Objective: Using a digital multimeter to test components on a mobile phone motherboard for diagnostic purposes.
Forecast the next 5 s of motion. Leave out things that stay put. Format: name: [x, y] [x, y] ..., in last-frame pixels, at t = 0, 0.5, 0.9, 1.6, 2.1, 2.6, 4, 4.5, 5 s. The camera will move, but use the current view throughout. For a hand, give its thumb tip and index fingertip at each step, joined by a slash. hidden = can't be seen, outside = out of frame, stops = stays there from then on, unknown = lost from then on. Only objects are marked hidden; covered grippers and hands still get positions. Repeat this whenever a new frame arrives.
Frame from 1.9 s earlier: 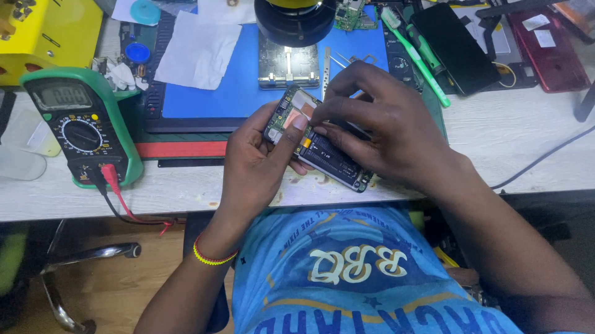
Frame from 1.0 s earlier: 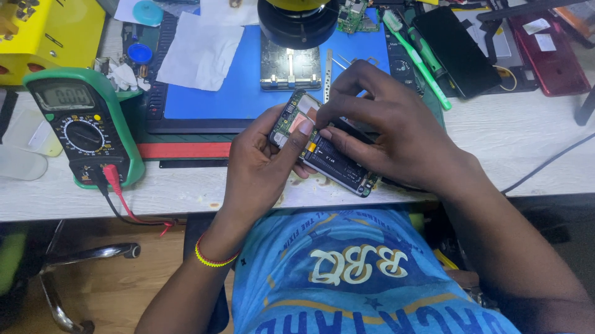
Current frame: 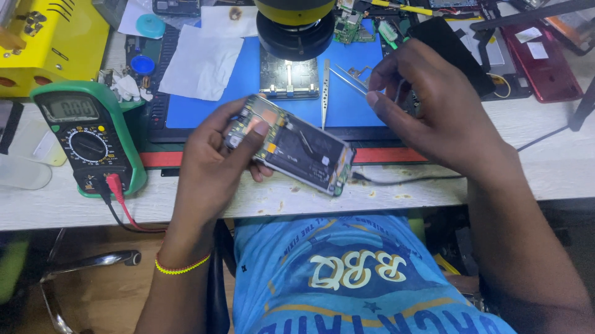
opened phone with exposed motherboard: [290, 146] [293, 155] [280, 128] [280, 130] [272, 136] [275, 140] [273, 134] stops
perforated metal tweezers: [325, 93] [327, 93] [337, 77] [339, 82] stops
black charging cable: [446, 177] [446, 177] [438, 166] [469, 177] stops
left hand: [264, 126]/[257, 97] [269, 135]/[267, 100] [249, 118]/[234, 88] [254, 114]/[237, 87] [244, 114]/[228, 90] [267, 136]/[253, 95] [105, 225]/[121, 237] [197, 233]/[197, 227] [203, 278]/[210, 276]
right hand: [371, 96]/[379, 90] [343, 129]/[316, 116] [369, 91]/[341, 83] [328, 243]/[320, 180] [329, 246]/[308, 196] [346, 225]/[337, 171] [330, 208]/[331, 207] unknown

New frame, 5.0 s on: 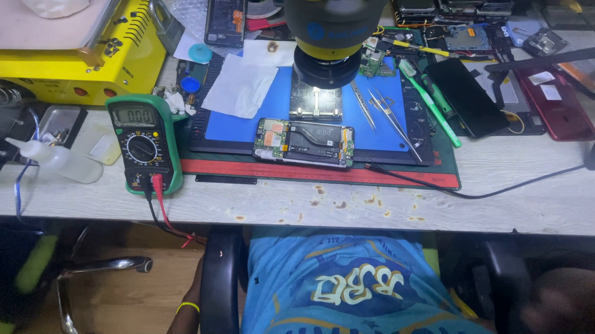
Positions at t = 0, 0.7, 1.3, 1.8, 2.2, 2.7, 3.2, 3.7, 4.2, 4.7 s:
opened phone with exposed motherboard: [304, 144] [304, 144] [304, 144] [304, 144] [304, 144] [298, 146] [299, 145] [316, 148] [325, 149] [327, 149]
multimeter probe with red lead: hidden [170, 255] [271, 257] [305, 233] [229, 204] [227, 184] [232, 178] [260, 177] [274, 178] [271, 175]
multimeter probe with black lead: hidden [175, 260] [298, 256] [318, 235] [338, 181] [292, 152] [290, 155] [316, 160] [326, 162] [328, 164]
left hand: [213, 290]/[220, 289] [155, 242]/[183, 243] [120, 313]/[198, 291] [326, 246]/[325, 206] [239, 207]/[257, 189] [246, 162]/[260, 150] [241, 158]/[256, 140] [273, 160]/[290, 136] [292, 168]/[302, 144] [291, 162]/[302, 139]
right hand: outside/[513, 324] [297, 243]/[305, 235] [284, 272]/[287, 257] [312, 243]/[300, 220] [322, 181]/[329, 180] [295, 149]/[285, 139] [293, 154]/[284, 145] [316, 165]/[312, 153] [322, 164]/[323, 153] [324, 170]/[311, 150]

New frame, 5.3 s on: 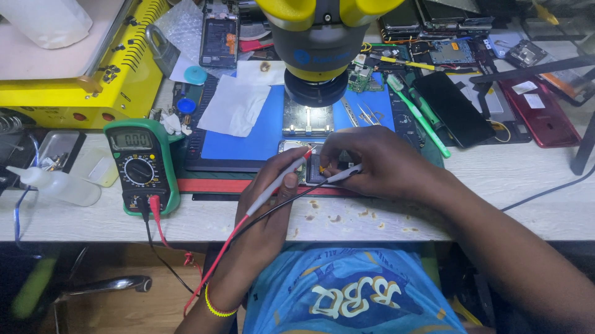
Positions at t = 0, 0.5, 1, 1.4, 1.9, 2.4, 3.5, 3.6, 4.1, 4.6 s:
multimeter probe with red lead: [276, 185] [270, 205] [283, 210] [291, 208] [293, 210] [294, 209] [295, 203] stops
multimeter probe with black lead: [343, 174] [345, 168] [344, 177] [348, 174] [383, 135] [370, 135] [350, 112] stops
left hand: [288, 173]/[304, 147] [302, 186]/[303, 165] [313, 190]/[319, 172] [315, 189]/[320, 173] [320, 192]/[323, 179] [322, 192]/[325, 175] stops
right hand: [328, 177]/[326, 165] [325, 160]/[321, 156] [322, 178]/[322, 167] [329, 177]/[325, 160] [356, 124]/[335, 135] [338, 145]/[326, 137] [338, 137]/[332, 150] stops

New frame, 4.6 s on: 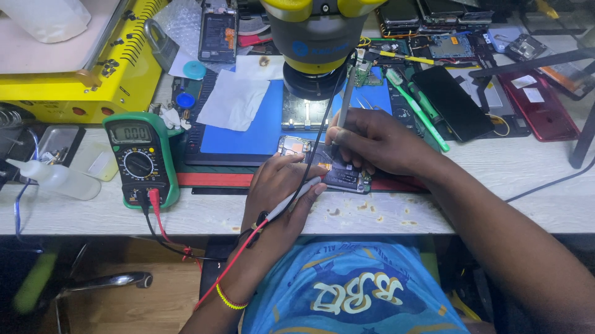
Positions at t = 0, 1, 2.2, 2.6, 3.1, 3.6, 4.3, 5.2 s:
multimeter probe with black lead: [345, 107] [345, 107] [344, 107] [345, 106] [310, 121] [348, 114] [339, 113] [338, 113]

